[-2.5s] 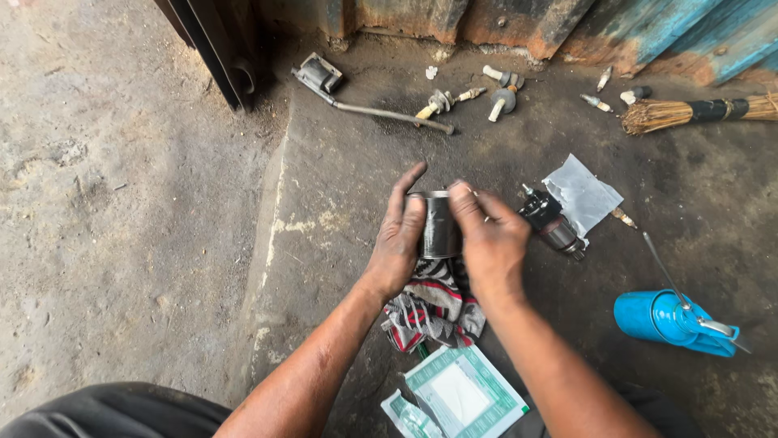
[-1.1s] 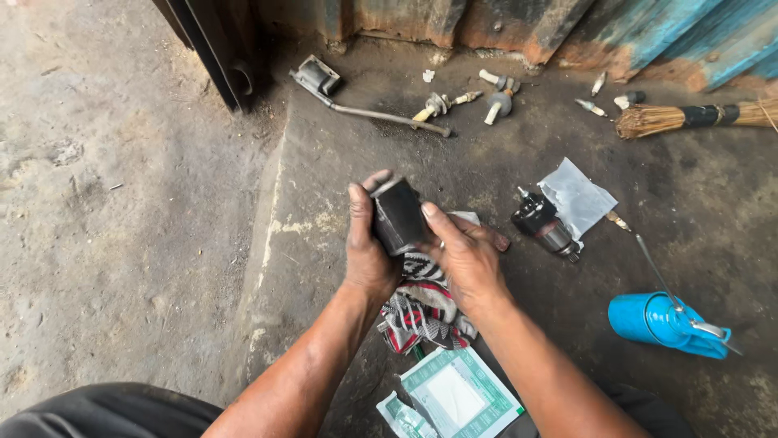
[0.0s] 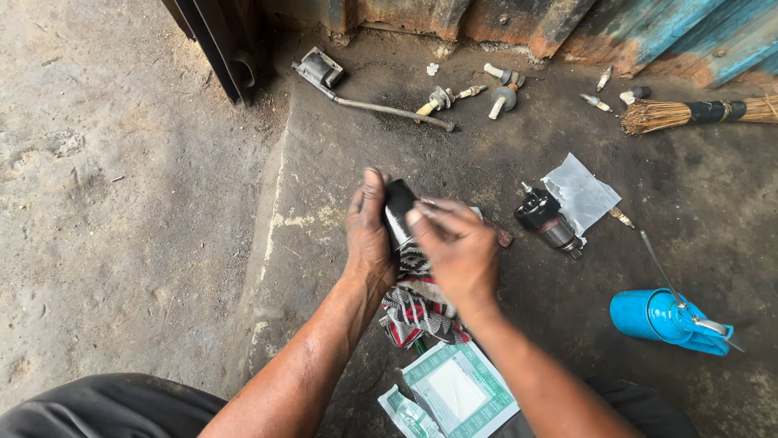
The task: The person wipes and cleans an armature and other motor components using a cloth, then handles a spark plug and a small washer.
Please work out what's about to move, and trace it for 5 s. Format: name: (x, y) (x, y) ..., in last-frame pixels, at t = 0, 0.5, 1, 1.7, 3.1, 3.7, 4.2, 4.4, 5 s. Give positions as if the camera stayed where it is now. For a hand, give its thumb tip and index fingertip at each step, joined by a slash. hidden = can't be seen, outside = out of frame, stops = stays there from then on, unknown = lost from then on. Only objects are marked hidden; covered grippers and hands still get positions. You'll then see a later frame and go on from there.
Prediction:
black cylindrical motor housing: (400, 214) (381, 195) (370, 179) (408, 201) (547, 198) (454, 199) (415, 209) (412, 202) (399, 206)
grey, black and red patterned cloth: (421, 298) (421, 298) (430, 278) (432, 246) (512, 250) (445, 237) (417, 227) (419, 220) (396, 209)
left hand: (367, 171)/(392, 181) (335, 158)/(377, 170) (363, 156)/(355, 142) (425, 184)/(418, 174) (467, 292)/(480, 278) (431, 212)/(437, 198) (388, 196)/(419, 193) (398, 200)/(412, 187) (369, 206)/(407, 211)
right hand: (416, 222)/(419, 215) (480, 203)/(472, 184) (466, 234)/(476, 229) (416, 246)/(441, 181) (537, 214)/(525, 194) (498, 218)/(484, 206) (401, 279)/(428, 211) (371, 296)/(434, 200) (354, 265)/(432, 172)

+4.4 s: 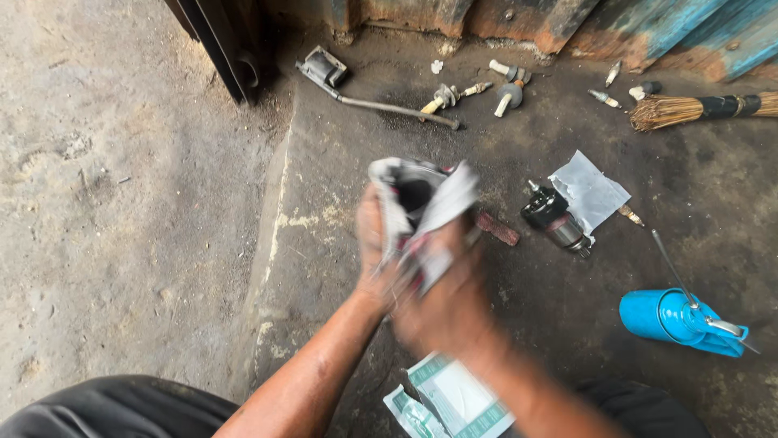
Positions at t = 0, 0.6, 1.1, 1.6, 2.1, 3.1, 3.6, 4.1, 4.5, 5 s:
black cylindrical motor housing: (415, 201) (402, 206) (393, 209) (381, 200) (384, 193) (424, 235) (431, 239) (446, 217) (456, 201) hidden
grey, black and red patterned cloth: (422, 219) (396, 207) (393, 225) (381, 228) (417, 234) (422, 259) (421, 252) (392, 233) (431, 231) (402, 237)
left hand: (400, 199)/(415, 186) (371, 205)/(410, 210) (356, 217)/(389, 209) (352, 182)/(389, 186) (318, 160)/(381, 163) (378, 181)/(439, 198) (388, 181)/(434, 194) (350, 165)/(403, 176) (416, 185)/(438, 180) (358, 192)/(425, 192)
right hand: (373, 297)/(437, 199) (356, 265)/(435, 171) (330, 341)/(395, 229) (398, 264)/(425, 196) (481, 191)/(465, 173) (472, 194)/(421, 163) (453, 241)/(435, 182) (418, 247)/(400, 210) (483, 199)/(453, 194) (412, 255)/(411, 205)

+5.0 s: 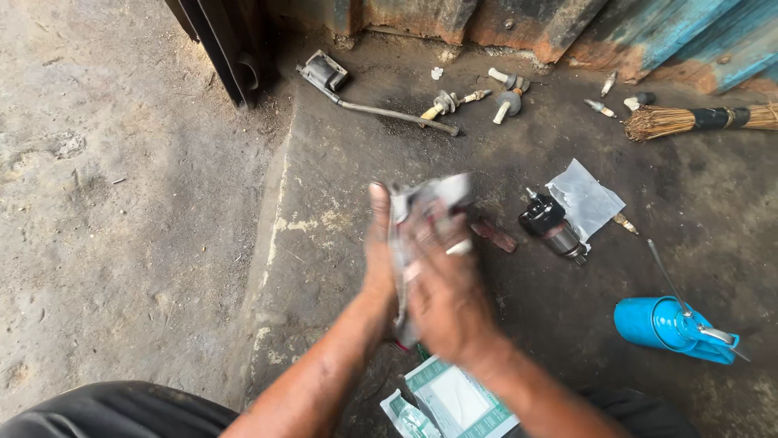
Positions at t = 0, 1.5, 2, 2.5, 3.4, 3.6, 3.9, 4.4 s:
black cylindrical motor housing: hidden hidden (423, 230) (446, 217) (470, 246) (474, 252) (407, 206) (398, 197)
grey, black and red patterned cloth: (411, 243) (399, 224) (419, 257) (430, 259) (386, 229) (451, 260) (414, 220) (404, 223)
left hand: (367, 197)/(432, 197) (351, 196)/(403, 186) (383, 184)/(414, 214) (405, 203)/(418, 187) (361, 184)/(394, 193) (437, 220)/(438, 214) (368, 196)/(406, 204) (351, 192)/(391, 190)
right hand: (421, 261)/(421, 212) (422, 257)/(427, 200) (473, 205)/(450, 205) (453, 224)/(453, 196) (372, 309)/(408, 216) (522, 177)/(461, 172) (345, 350)/(422, 242) (382, 274)/(401, 202)

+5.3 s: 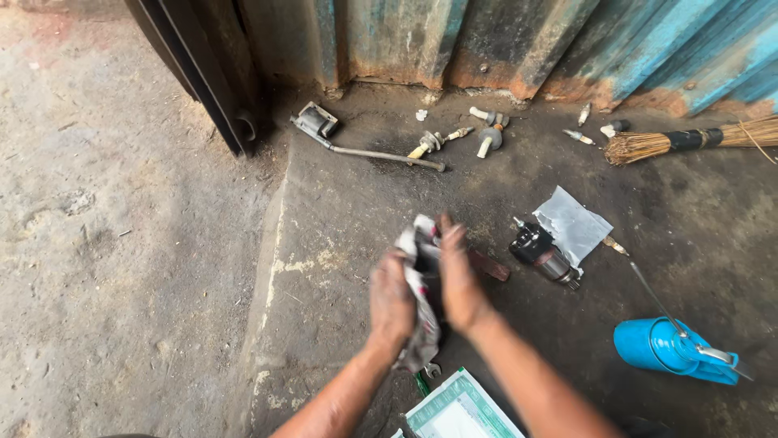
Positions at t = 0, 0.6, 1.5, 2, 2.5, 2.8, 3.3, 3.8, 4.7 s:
black cylindrical motor housing: (429, 262) (377, 240) (428, 243) (430, 237) (439, 252) (459, 267) (451, 253) (437, 291) (458, 256)
grey, black and red patterned cloth: (421, 292) (387, 282) (420, 289) (421, 283) (391, 277) (420, 267) (412, 314) (402, 341) (411, 286)
left hand: (402, 254)/(411, 256) (332, 219)/(358, 213) (387, 234)/(412, 225) (389, 231)/(404, 211) (334, 215)/(379, 214) (437, 263)/(436, 225) (417, 231)/(427, 228) (413, 237)/(435, 243) (385, 225)/(417, 228)
right hand: (465, 225)/(441, 209) (460, 243)/(435, 219) (421, 257)/(434, 226) (432, 232)/(419, 236) (458, 223)/(426, 232) (460, 229)/(431, 246) (435, 261)/(448, 230) (428, 279)/(446, 240) (420, 274)/(466, 228)

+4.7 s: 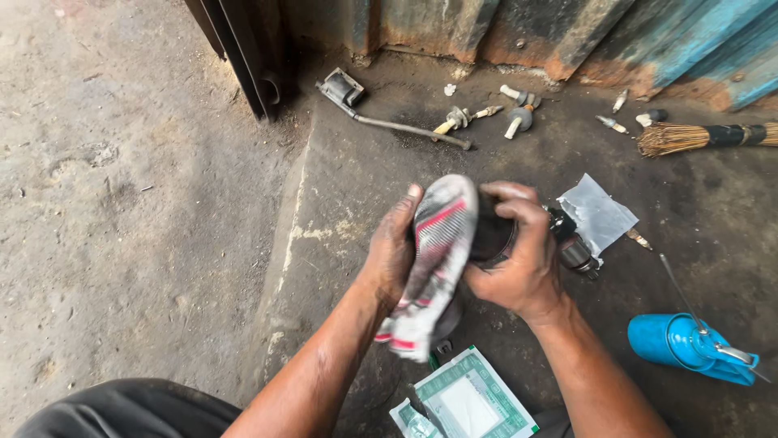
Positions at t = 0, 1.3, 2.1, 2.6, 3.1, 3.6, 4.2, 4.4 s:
black cylindrical motor housing: (490, 231) (494, 246) (479, 226) (491, 229) (461, 237) (456, 235) (452, 243) (477, 251)
grey, black and red patterned cloth: (433, 262) (460, 244) (452, 244) (458, 281) (426, 303) (430, 294) (418, 291) (421, 258)
left hand: (412, 198)/(443, 204) (489, 260)/(453, 259) (482, 252)/(461, 235) (490, 269)/(480, 254) (435, 194)/(454, 221) (433, 196)/(441, 230) (427, 193)/(435, 230) (489, 253)/(463, 238)
right hand: (447, 248)/(501, 202) (507, 197)/(480, 218) (509, 197)/(458, 223) (515, 188)/(488, 207) (452, 229)/(471, 199) (440, 254)/(461, 208) (439, 261)/(456, 207) (497, 203)/(449, 218)

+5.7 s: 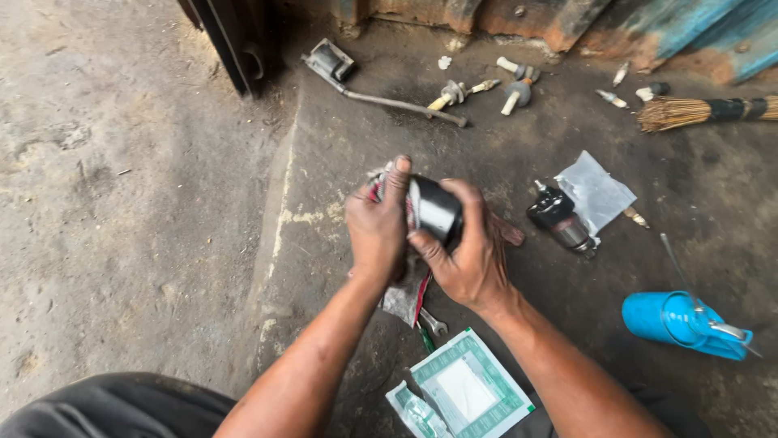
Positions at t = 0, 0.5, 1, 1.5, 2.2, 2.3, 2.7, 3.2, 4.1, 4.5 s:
black cylindrical motor housing: (434, 209) (444, 212) (436, 217) (433, 212) (438, 227) (439, 222) (426, 233) (435, 193) (426, 197) (456, 214)
grey, black and red patterned cloth: (405, 268) (408, 270) (399, 266) (400, 259) (403, 260) (405, 263) (388, 268) (426, 270) (448, 243) (479, 271)
left hand: (404, 164)/(410, 196) (418, 165)/(420, 202) (409, 166)/(402, 202) (412, 158)/(402, 198) (421, 167)/(407, 198) (423, 166)/(408, 190) (412, 179)/(383, 219) (445, 197)/(425, 167) (453, 201)/(435, 178) (449, 198)/(441, 175)
right hand: (421, 240)/(450, 185) (421, 230)/(453, 184) (422, 254)/(450, 192) (422, 255)/(443, 191) (427, 241)/(441, 193) (450, 213)/(432, 202) (424, 261)/(425, 204) (440, 227)/(512, 167) (448, 234)/(459, 189) (462, 211)/(470, 173)

